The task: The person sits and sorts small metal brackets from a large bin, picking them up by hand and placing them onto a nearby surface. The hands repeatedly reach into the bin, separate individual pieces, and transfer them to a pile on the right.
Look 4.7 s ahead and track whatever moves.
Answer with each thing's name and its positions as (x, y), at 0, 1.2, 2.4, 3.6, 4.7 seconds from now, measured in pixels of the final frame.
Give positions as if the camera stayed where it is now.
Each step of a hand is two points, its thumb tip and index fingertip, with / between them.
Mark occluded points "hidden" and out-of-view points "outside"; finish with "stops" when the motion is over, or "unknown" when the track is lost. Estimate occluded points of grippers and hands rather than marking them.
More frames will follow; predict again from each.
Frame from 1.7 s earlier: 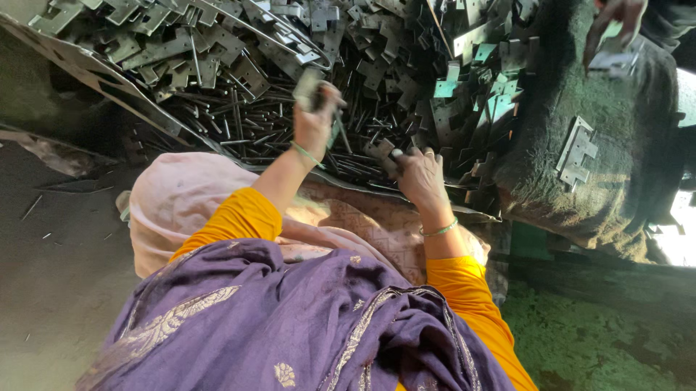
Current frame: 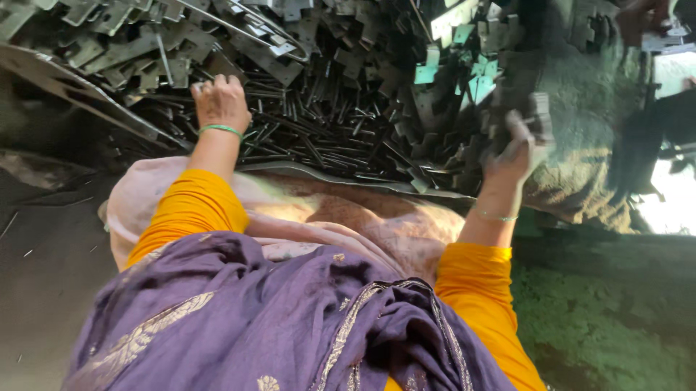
notched metal hinge plate: hidden (291, 152) (561, 92) (591, 129) hidden
notched metal hinge plate: hidden (400, 126) (551, 92) (579, 126) hidden
notched metal hinge plate: hidden hidden hidden (313, 93) (325, 111)
notched metal hinge plate: hidden hidden hidden (420, 106) (438, 133)
left hand: (241, 106)/(233, 87) (286, 113)/(302, 109) (309, 96)/(289, 59) (323, 74)/(317, 67) (321, 118)/(310, 116)
right hand: (504, 123)/(511, 109) (407, 112)/(417, 91) (547, 107)/(570, 93) (410, 126)/(418, 107) (464, 133)/(459, 129)

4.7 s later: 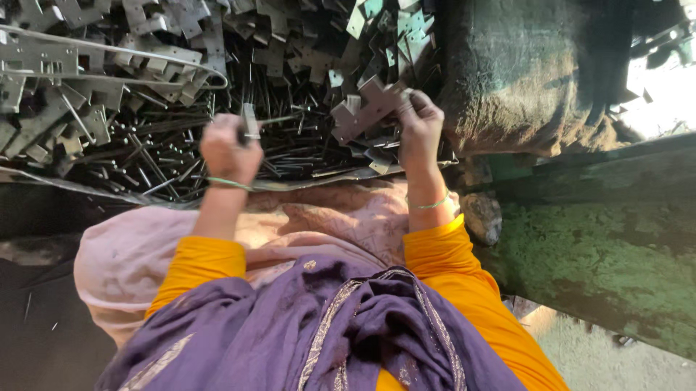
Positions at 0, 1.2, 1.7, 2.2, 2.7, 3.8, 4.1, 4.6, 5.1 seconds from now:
long U-shaped metal rod: (125, 63) (125, 63) (128, 78) (180, 149) (170, 161) outside outside (175, 22) (205, 71)
notched metal hinge plate: (250, 122) (453, 24) (493, 51) (478, 64) (478, 64) (478, 64) (478, 64) (478, 64) hidden
notched metal hinge plate: (368, 109) (440, 31) (484, 52) (468, 67) (468, 67) (468, 67) (468, 67) (468, 67) hidden
left hand: (256, 127)/(244, 129) (227, 100)/(188, 78) (219, 108)/(180, 67) (178, 131)/(128, 107) (108, 160)/(70, 163) (138, 144)/(99, 141) (143, 145)/(113, 139) (153, 140)/(104, 138) (164, 139)/(87, 131)
right hand: (399, 98)/(393, 95) (453, 48)/(457, 42) (456, 88)/(471, 62) (297, 157)/(280, 135) (251, 144)/(235, 132) (229, 41)/(250, 0) (214, 32)/outside (241, 75)/(237, 48) (281, 117)/(273, 90)

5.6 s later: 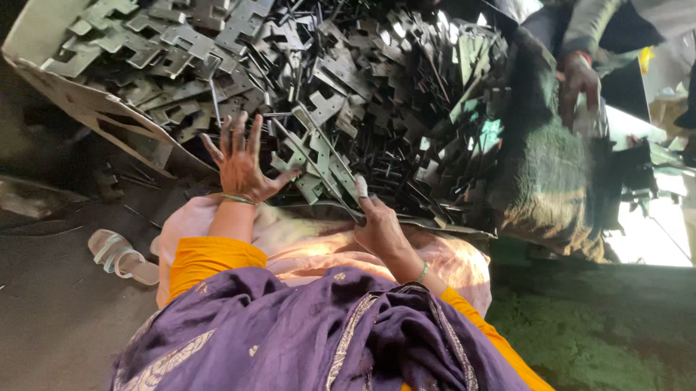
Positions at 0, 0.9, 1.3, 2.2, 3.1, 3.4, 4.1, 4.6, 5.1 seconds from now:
long U-shaped metal rod: (321, 163) (348, 134) (366, 159) (407, 165) (375, 108) (300, 98) (378, 170) (388, 168) (195, 114)
left hand: (299, 174)/(257, 116) (310, 192)/(292, 133) (306, 184)/(285, 133) (305, 176)/(304, 149) (309, 176)/(296, 141) (310, 178)/(291, 143) (310, 177)/(290, 147) (311, 175)/(294, 145) (319, 187)/(305, 159)
right hand: (364, 224)/(360, 183) (359, 198)/(367, 180) (385, 223)/(392, 191) (420, 224)/(434, 194) (391, 173)/(410, 146) (337, 128)/(346, 108) (421, 230)/(418, 196) (415, 210)/(422, 192) (285, 167)/(291, 139)

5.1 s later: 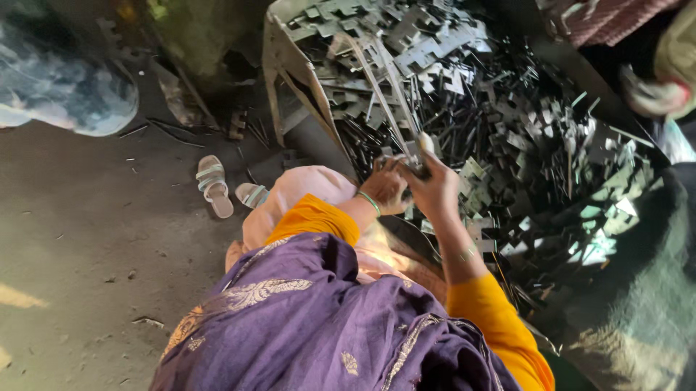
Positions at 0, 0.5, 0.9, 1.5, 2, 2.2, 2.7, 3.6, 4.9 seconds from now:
long U-shaped metal rod: (383, 96) (339, 108) (370, 103) stops
notched metal hinge plate: hidden hidden hidden hidden (474, 159) (468, 130) (461, 165) (482, 231) (648, 311)
notched metal hinge plate: hidden hidden hidden hidden (529, 231) (540, 233) (521, 247) (483, 235) (639, 304)
left hand: (411, 203)/(411, 174) (405, 189)/(408, 163) (412, 188)/(419, 156) (405, 178)/(405, 147) (417, 134)/(418, 121) (386, 76)/(380, 65) (424, 155)/(439, 145) (471, 184)/(471, 206) (433, 127)/(444, 121)
right hand: (402, 171)/(417, 152) (346, 165)/(354, 146) (506, 220)/(526, 204) (489, 249)/(497, 229) (507, 231)/(528, 220) (556, 244)/(554, 235) (529, 241)/(527, 235) (457, 239)/(465, 215) (578, 263)/(581, 261)

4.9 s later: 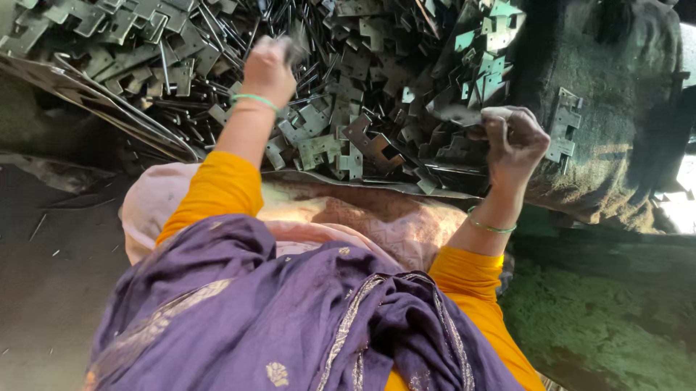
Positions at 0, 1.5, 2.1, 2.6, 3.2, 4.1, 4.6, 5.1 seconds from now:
notched metal hinge plate: (291, 49) (587, 138) (571, 118) (571, 118) hidden hidden hidden hidden
notched metal hinge plate: (457, 112) (580, 142) (560, 115) (560, 115) hidden hidden hidden hidden
notched metal hinge plate: hidden (350, 109) (326, 70) (308, 52) (362, 132) (577, 129) stops
notched metal hinge plate: hidden hidden (457, 142) (470, 124) (368, 135) (565, 122) stops
notched metal hinge plate: hidden hidden hidden hidden hidden (328, 120) (230, 90) (318, 70)
notched metal hinge plate: hidden hidden hidden hidden hidden hidden (395, 140) (453, 96)
left hand: (286, 58)/(292, 43) (363, 120)/(361, 103) (322, 89)/(310, 70) (309, 55)/(312, 56) (343, 93)/(375, 109) (318, 131)/(318, 102) (212, 45)/(218, 40) (308, 68)/(311, 60)
right hand: (486, 117)/(489, 112) (574, 134)/(600, 117) (463, 151)/(458, 129) (473, 128)/(477, 114) (368, 145)/(367, 122) (386, 139)/(377, 97) (403, 138)/(398, 128) (470, 124)/(481, 112)

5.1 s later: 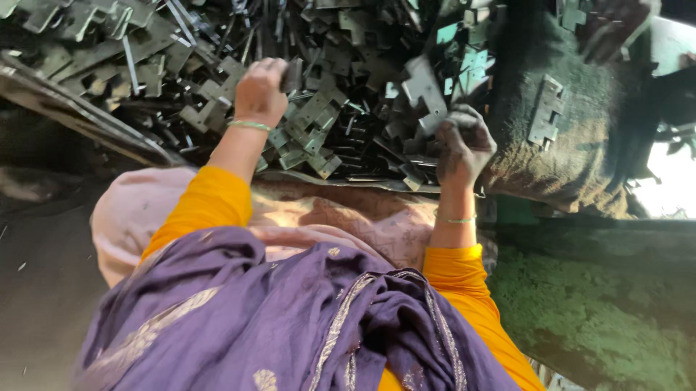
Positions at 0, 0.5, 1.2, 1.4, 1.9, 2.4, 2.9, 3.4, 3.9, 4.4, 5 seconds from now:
notched metal hinge plate: (290, 76) (304, 133) (551, 128) (543, 133) (606, 127) (583, 137) stops
notched metal hinge plate: (426, 96) (361, 116) (543, 124) (535, 129) (600, 124) (577, 128) (572, 135) stops
notched metal hinge plate: hidden hidden (332, 117) (325, 119) (321, 131) (311, 137) (214, 114) (292, 92) (301, 110) (227, 128) (267, 143)
notched metal hinge plate: hidden hidden hidden hidden hidden hidden hidden hidden (404, 122) (384, 138) (370, 146)
left hand: (281, 74)/(283, 66) (302, 112)/(323, 104) (327, 135)/(314, 113) (312, 137)/(301, 117) (308, 133)/(308, 118) (300, 128)/(293, 114) (154, 88)/(194, 78) (290, 105)/(286, 93) (301, 113)/(298, 97) (243, 112)/(236, 100) (258, 152)/(265, 131)
right hand: (445, 122)/(454, 110) (359, 148)/(361, 124) (543, 154)/(563, 133) (525, 159)/(543, 141) (576, 145)/(598, 132) (555, 122)/(566, 109) (390, 144)/(391, 129) (390, 139)/(388, 137) (406, 142)/(409, 134) (397, 160)/(391, 147) (386, 166)/(381, 146)

